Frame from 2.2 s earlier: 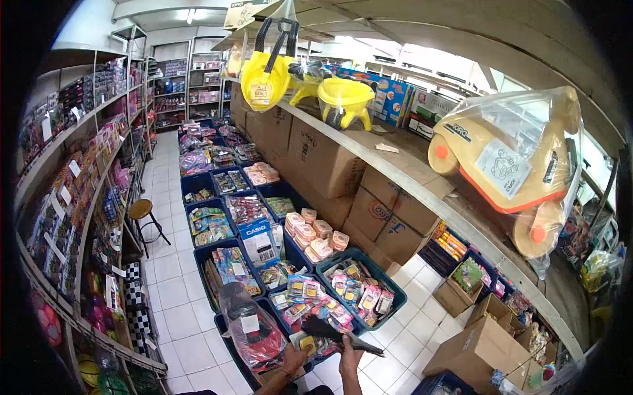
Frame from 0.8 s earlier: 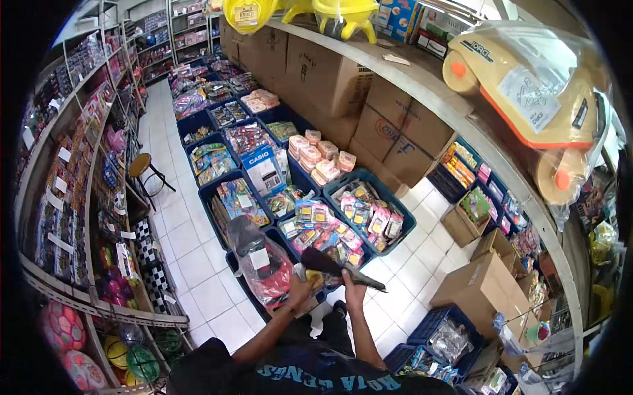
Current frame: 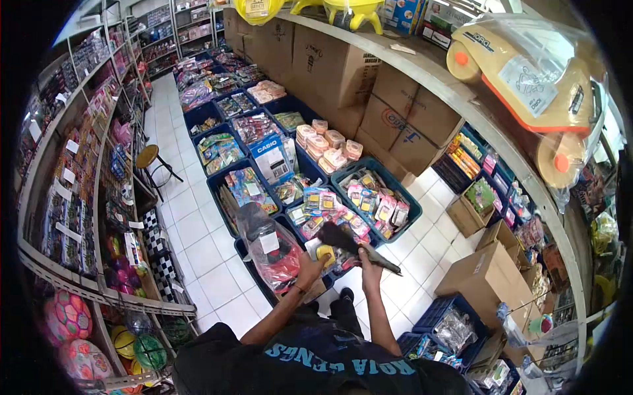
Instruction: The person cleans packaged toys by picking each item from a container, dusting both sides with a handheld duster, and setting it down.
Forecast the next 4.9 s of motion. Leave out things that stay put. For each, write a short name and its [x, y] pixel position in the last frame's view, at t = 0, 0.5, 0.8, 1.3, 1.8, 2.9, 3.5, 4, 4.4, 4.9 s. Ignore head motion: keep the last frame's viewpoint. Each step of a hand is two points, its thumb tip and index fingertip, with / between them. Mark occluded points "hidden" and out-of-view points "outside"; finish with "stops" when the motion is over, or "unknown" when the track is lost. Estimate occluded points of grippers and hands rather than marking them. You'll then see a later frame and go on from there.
black handheld duster: [357, 249] [356, 243] [344, 246] [353, 250] [346, 252] [330, 251] [324, 252] [334, 249] [331, 253] [323, 254]
packaged yellow toy: [326, 254] [321, 252] [317, 253] [316, 243] [309, 239] [299, 239] [300, 242] [303, 244] [302, 250] [302, 255]
left hand: [329, 254]/[325, 252] [325, 254]/[320, 248] [321, 255]/[311, 244] [315, 248]/[311, 241] [308, 243]/[304, 240] [296, 238]/[294, 236] [299, 240]/[296, 236] [298, 242]/[297, 241] [299, 246]/[297, 243] [304, 252]/[305, 251]
right hand: [362, 250]/[362, 247] [356, 245]/[357, 242] [348, 249]/[350, 244] [354, 254]/[354, 248] [343, 253]/[343, 249] [332, 259]/[331, 247] [329, 263]/[326, 251] [332, 261]/[332, 247] [331, 264]/[330, 250] [326, 267]/[323, 253]

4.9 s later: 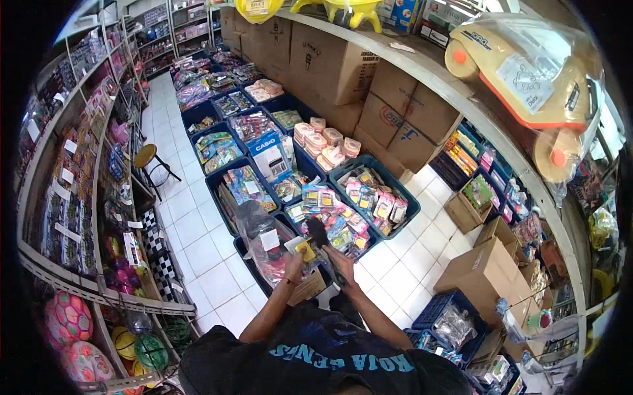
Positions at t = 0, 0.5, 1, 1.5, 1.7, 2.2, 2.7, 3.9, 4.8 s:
black handheld duster: [325, 250] [327, 260] [345, 257] [349, 252] [334, 262] [349, 248] [357, 242] [340, 255] [342, 250]
packaged yellow toy: [304, 251] [305, 249] [314, 250] [314, 252] [308, 248] [316, 241] [317, 243] [310, 242] [311, 245]
left hand: [306, 248]/[307, 247] [306, 246]/[307, 243] [309, 249]/[314, 244] [306, 248]/[312, 245] [303, 243]/[311, 241] [310, 240]/[315, 237] [311, 242]/[314, 237] [305, 240]/[309, 236] [304, 245]/[310, 241]
right hand: [328, 263]/[325, 249] [334, 270]/[332, 258] [345, 266]/[346, 254] [346, 259]/[348, 250] [337, 269]/[337, 259] [348, 259]/[350, 249] [357, 253]/[358, 241] [344, 266]/[340, 254] [344, 261]/[341, 249]

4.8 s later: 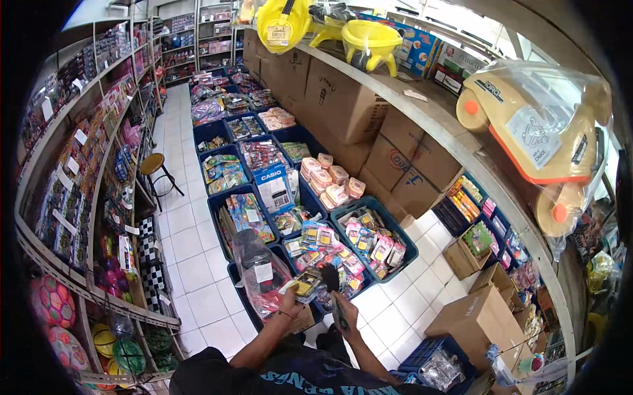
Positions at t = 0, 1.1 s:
black handheld duster: [334, 294] [319, 301]
right hand: [335, 305]/[334, 293] [326, 313]/[322, 302]

